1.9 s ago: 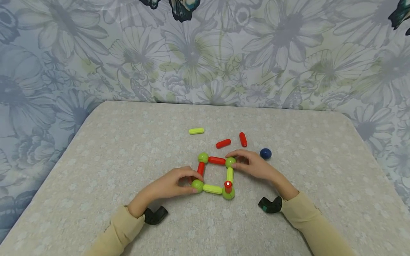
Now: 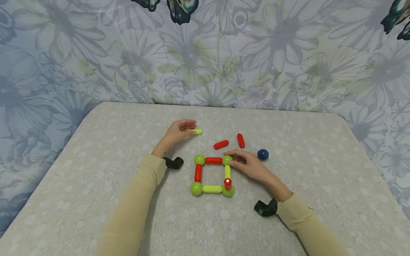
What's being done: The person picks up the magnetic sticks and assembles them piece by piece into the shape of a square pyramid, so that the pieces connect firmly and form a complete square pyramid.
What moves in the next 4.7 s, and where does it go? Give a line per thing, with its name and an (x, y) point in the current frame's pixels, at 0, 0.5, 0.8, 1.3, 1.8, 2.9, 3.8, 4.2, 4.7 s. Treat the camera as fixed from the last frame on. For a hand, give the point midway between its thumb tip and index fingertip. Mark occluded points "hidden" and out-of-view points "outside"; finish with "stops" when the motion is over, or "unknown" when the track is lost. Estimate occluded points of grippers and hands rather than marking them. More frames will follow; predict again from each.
yellow-green magnetic stick: (195, 132) (194, 131) (191, 131) (185, 149) (193, 172) (195, 180) (194, 180) (197, 188) (221, 192)
left hand: (191, 127) (191, 130) (187, 129) (184, 144) (192, 168) (194, 180) (198, 156) (193, 166) (193, 183)
right hand: (221, 159) (221, 159) (221, 158) (221, 158) (221, 158) (222, 158) (220, 190) (221, 189) (227, 170)

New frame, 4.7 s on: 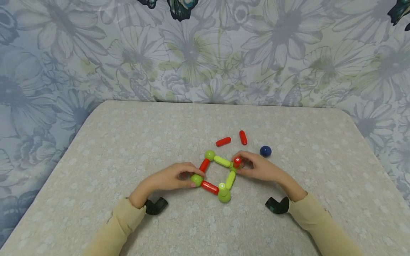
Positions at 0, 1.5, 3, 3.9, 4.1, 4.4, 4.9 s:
yellow-green magnetic stick: (223, 189) (239, 182) stops
red magnetic stick: (224, 142) (224, 142) (203, 147) (202, 170) (204, 173) (206, 174) (208, 178)
left hand: (195, 181) (209, 135) (197, 146) (199, 171) (202, 174) (204, 175) (206, 181)
right hand: (229, 168) (228, 157) stops

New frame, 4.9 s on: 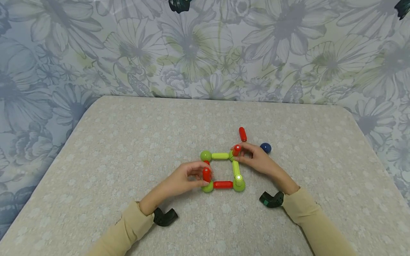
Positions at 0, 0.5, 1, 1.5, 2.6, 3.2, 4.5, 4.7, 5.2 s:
square frame of magnetic sticks and green balls: (221, 171) (221, 171) (222, 171) (221, 173) (215, 163) stops
yellow-green magnetic stick: (239, 180) (239, 180) (239, 180) (239, 181) (230, 145) stops
red magnetic stick: (207, 176) (208, 178) (208, 177) (207, 180) (227, 171) stops
left hand: (205, 179) (207, 180) (197, 153) (204, 160) (193, 174) (190, 155) (199, 146) stops

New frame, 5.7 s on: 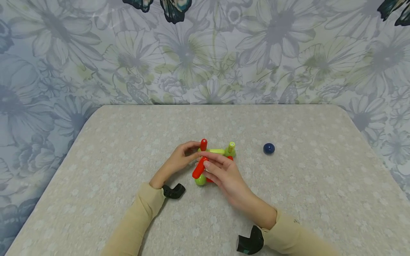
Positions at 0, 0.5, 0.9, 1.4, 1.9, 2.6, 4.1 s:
red magnetic stick: (229, 173) (229, 173) (229, 173) (229, 173) (229, 173) (227, 174) (220, 174)
left hand: (197, 150) (197, 150) (197, 149) (196, 150) (192, 147) (204, 174) unknown
right hand: (198, 157) (192, 163) (193, 161) (193, 162) (222, 152) (219, 172) (227, 151)

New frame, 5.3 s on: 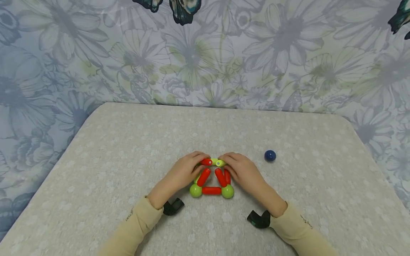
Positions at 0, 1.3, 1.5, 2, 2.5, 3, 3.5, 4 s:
dark blue magnetic ball: (270, 156) (269, 157) (259, 155) (216, 162) (214, 166) stops
left hand: (203, 163) (202, 162) (202, 163) (202, 163) (201, 164) (201, 180) stops
right hand: (216, 163) (258, 156) (249, 155) (208, 163) (205, 167) (215, 178) (213, 180) (215, 166)

